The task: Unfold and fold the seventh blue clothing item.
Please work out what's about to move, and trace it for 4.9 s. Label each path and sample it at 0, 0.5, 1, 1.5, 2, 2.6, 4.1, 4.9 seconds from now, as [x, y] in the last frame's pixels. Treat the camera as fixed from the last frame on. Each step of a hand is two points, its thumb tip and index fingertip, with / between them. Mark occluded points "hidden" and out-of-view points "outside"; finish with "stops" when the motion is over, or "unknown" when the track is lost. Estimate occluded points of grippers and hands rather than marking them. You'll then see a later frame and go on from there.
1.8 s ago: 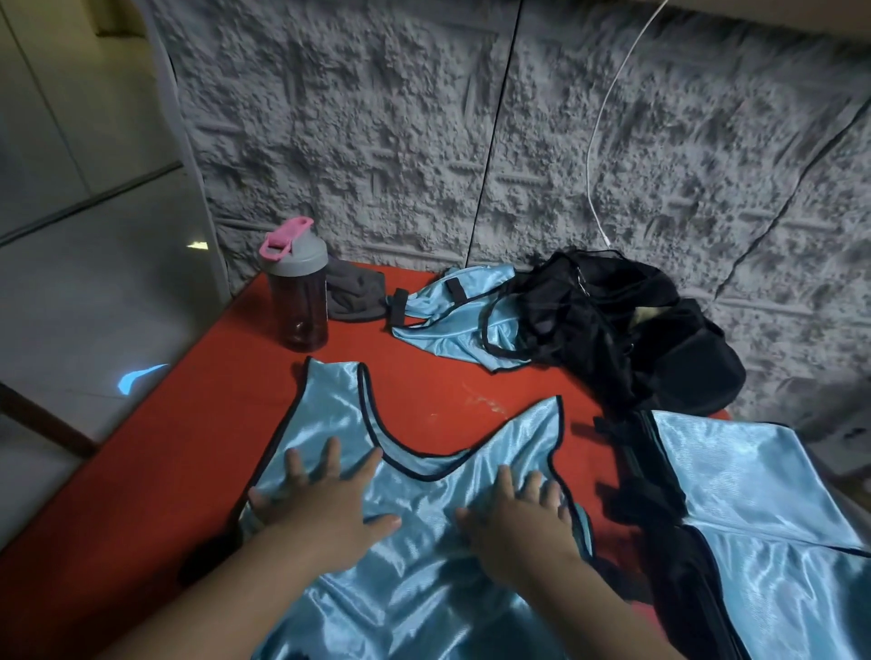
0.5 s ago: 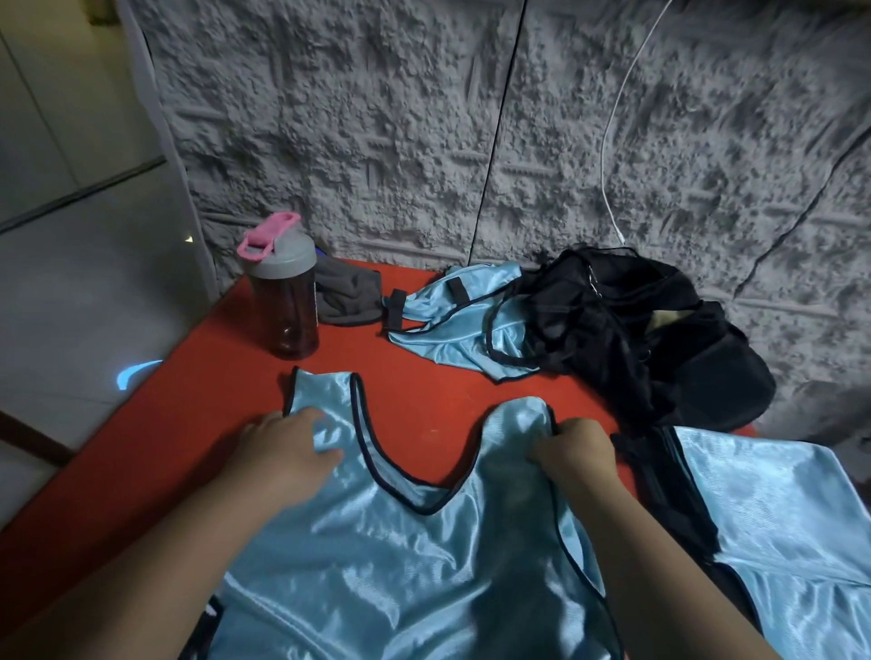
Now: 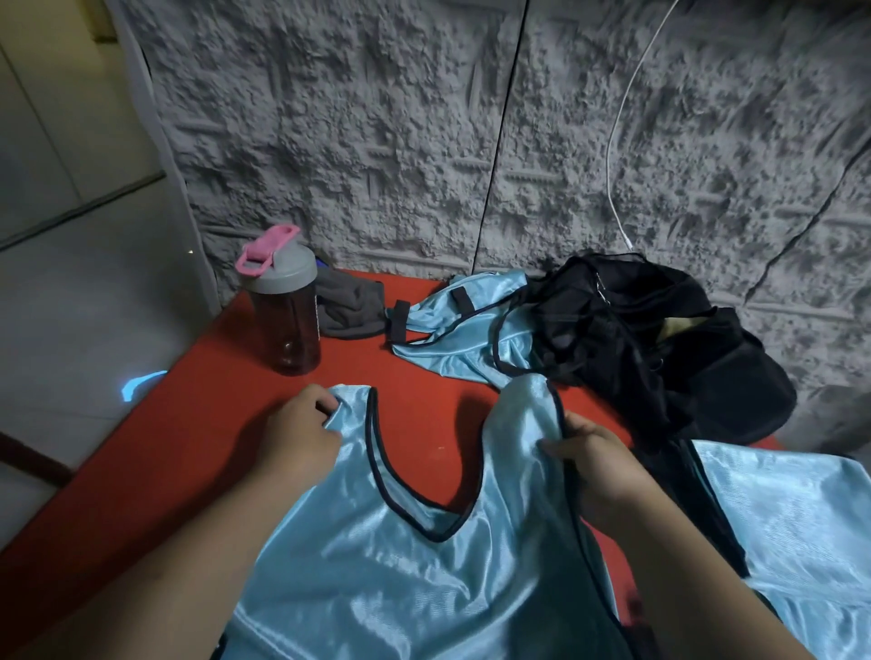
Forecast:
light blue satin vest with black trim: [425, 610] [426, 606] [415, 602] [416, 599] [411, 596] [411, 591] stops
left hand: [333, 438]/[334, 419] [369, 429]/[369, 410] [374, 426]/[370, 391] [364, 400]/[360, 372] [313, 425]/[303, 433] [317, 420]/[301, 400] [376, 444]/[382, 452] [375, 427]/[378, 436]
right hand: [540, 464]/[523, 439] [508, 458]/[516, 419] [483, 466]/[503, 431] [503, 454]/[519, 418] [505, 447]/[523, 416] [506, 450]/[526, 415] [495, 470]/[491, 468] [511, 462]/[499, 459]

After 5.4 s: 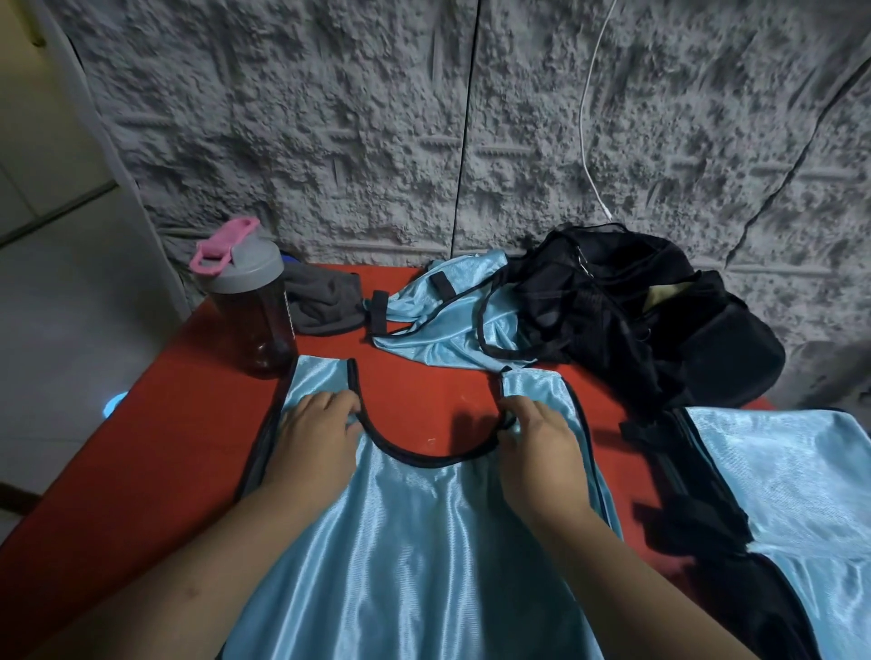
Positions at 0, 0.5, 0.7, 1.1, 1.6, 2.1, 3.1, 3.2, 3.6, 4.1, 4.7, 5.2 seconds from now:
light blue satin vest with black trim: [415, 585] [417, 588] [422, 586] [419, 594] [431, 650] outside outside outside [425, 641] [431, 622] [415, 614] [418, 600]
left hand: [355, 427]/[358, 419] [353, 412]/[335, 374] [356, 413]/[339, 373] [353, 407]/[345, 370] [322, 512]/[319, 487] outside outside outside/[222, 640] [230, 576]/[232, 543] [170, 567]/[228, 531] [197, 555]/[161, 566] outside
right hand: [510, 438]/[502, 407] [507, 430]/[533, 392] [522, 428]/[547, 400] [522, 431]/[540, 399] [536, 539]/[525, 519] outside outside outside/[612, 616] [623, 571]/[624, 512] [662, 535]/[643, 474] [676, 594]/[666, 547] outside

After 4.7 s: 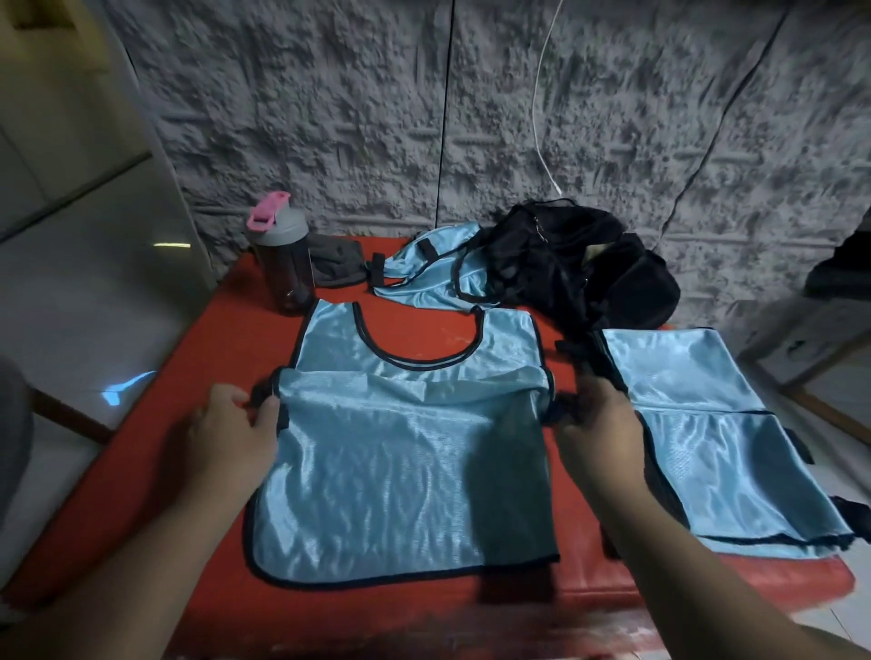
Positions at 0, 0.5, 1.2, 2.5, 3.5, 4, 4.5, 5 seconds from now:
left hand: [271, 403]/[250, 408] [269, 471]/[264, 472] [241, 487]/[251, 461] [267, 518]/[274, 528] [243, 511]/[258, 520] [247, 544]/[279, 526] [256, 527]/[266, 528] [252, 513]/[266, 503]
right hand: [566, 418]/[564, 395] [523, 474]/[537, 490] [551, 495]/[556, 481] [560, 533]/[548, 530] [582, 533]/[555, 521] [553, 558]/[535, 533] [570, 536]/[558, 511] [594, 526]/[568, 493]

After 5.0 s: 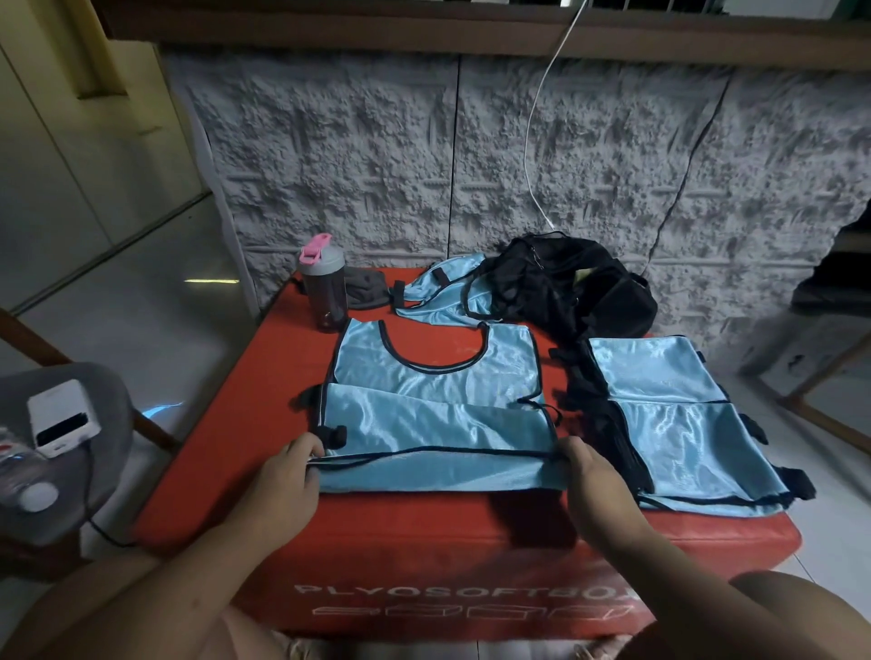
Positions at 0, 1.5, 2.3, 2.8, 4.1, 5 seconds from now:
light blue satin vest with black trim: [435, 415] [438, 432] [439, 443] [452, 453] [442, 421] [439, 418]
left hand: [309, 471]/[320, 462] [275, 442]/[294, 422] [238, 403]/[256, 395] [244, 411]/[257, 409] [345, 343]/[347, 342] [354, 357]/[362, 340]
right hand: [575, 485]/[554, 459] [607, 464]/[606, 462] [626, 448]/[626, 445] [650, 432]/[663, 433] [532, 352]/[537, 358] [517, 346]/[512, 331]

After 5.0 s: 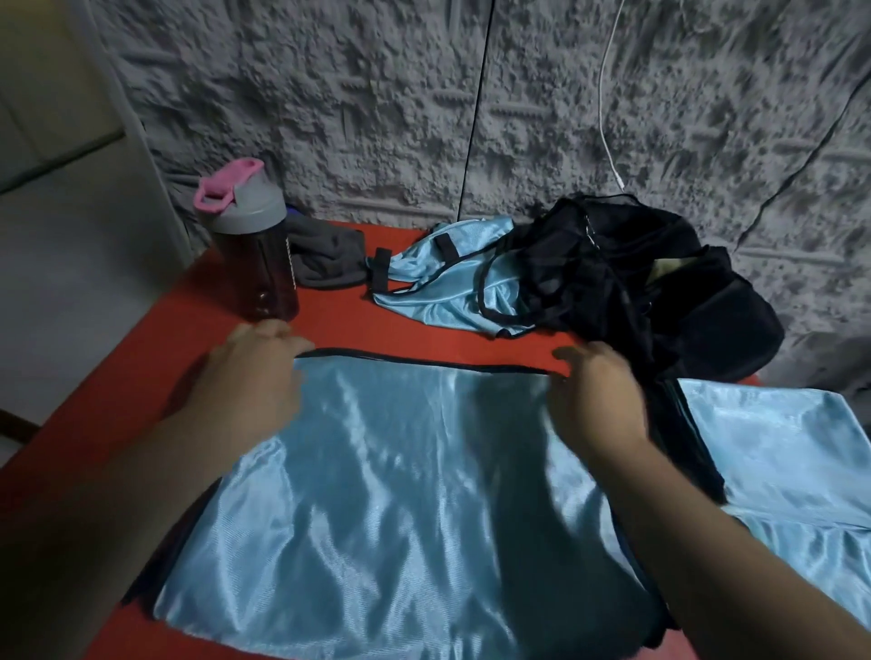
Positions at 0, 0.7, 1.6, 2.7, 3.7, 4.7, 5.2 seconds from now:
light blue satin vest with black trim: [422, 504] [412, 502] [419, 509] [391, 503] [367, 528] stops
left hand: [291, 379]/[307, 351] [305, 403]/[292, 362] [315, 516]/[296, 446] [273, 503]/[251, 436] outside/[577, 566] outside/[525, 588] outside/[529, 577]
right hand: [564, 389]/[558, 362] [514, 414]/[540, 378] [513, 548]/[540, 476] [486, 540]/[517, 472] outside/[612, 640] outside/[591, 637] outside

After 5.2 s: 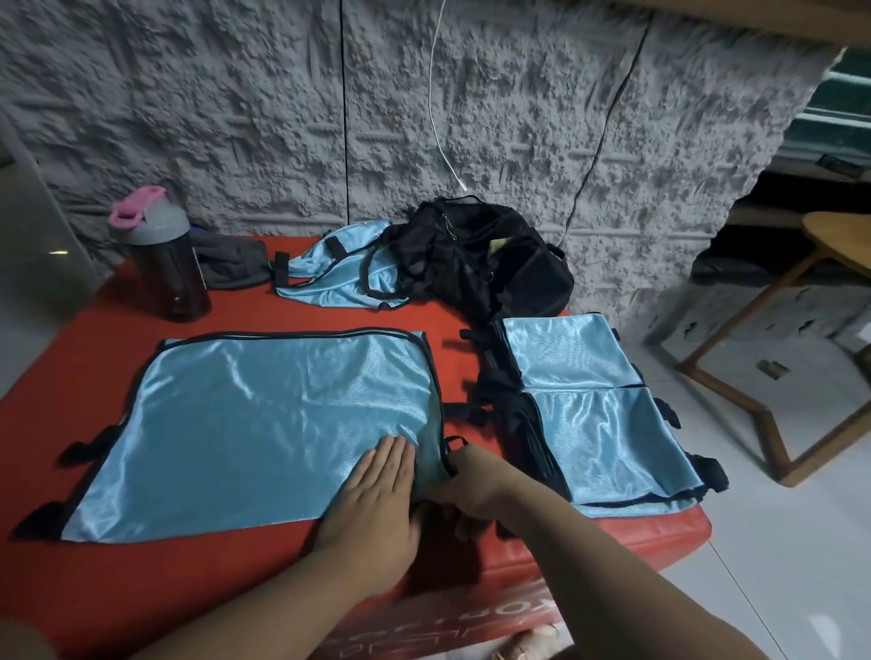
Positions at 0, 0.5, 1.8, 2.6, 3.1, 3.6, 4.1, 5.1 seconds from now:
light blue satin vest with black trim: [272, 429] [274, 428] [291, 427] [291, 427] [291, 427] [280, 422] [258, 433] [374, 416]
left hand: [416, 514]/[401, 456] [419, 510]/[395, 455] [155, 440]/[138, 404] [252, 383]/[241, 354] [94, 385]/[56, 357] [86, 508]/[68, 512] [102, 491]/[101, 472] [321, 406]/[315, 391]
right hand: [424, 492]/[440, 497] [451, 467]/[473, 481] [371, 440]/[389, 399] [366, 377]/[385, 347] [364, 374]/[389, 345] [234, 419]/[230, 388] [112, 371]/[144, 365] [334, 329]/[318, 332]

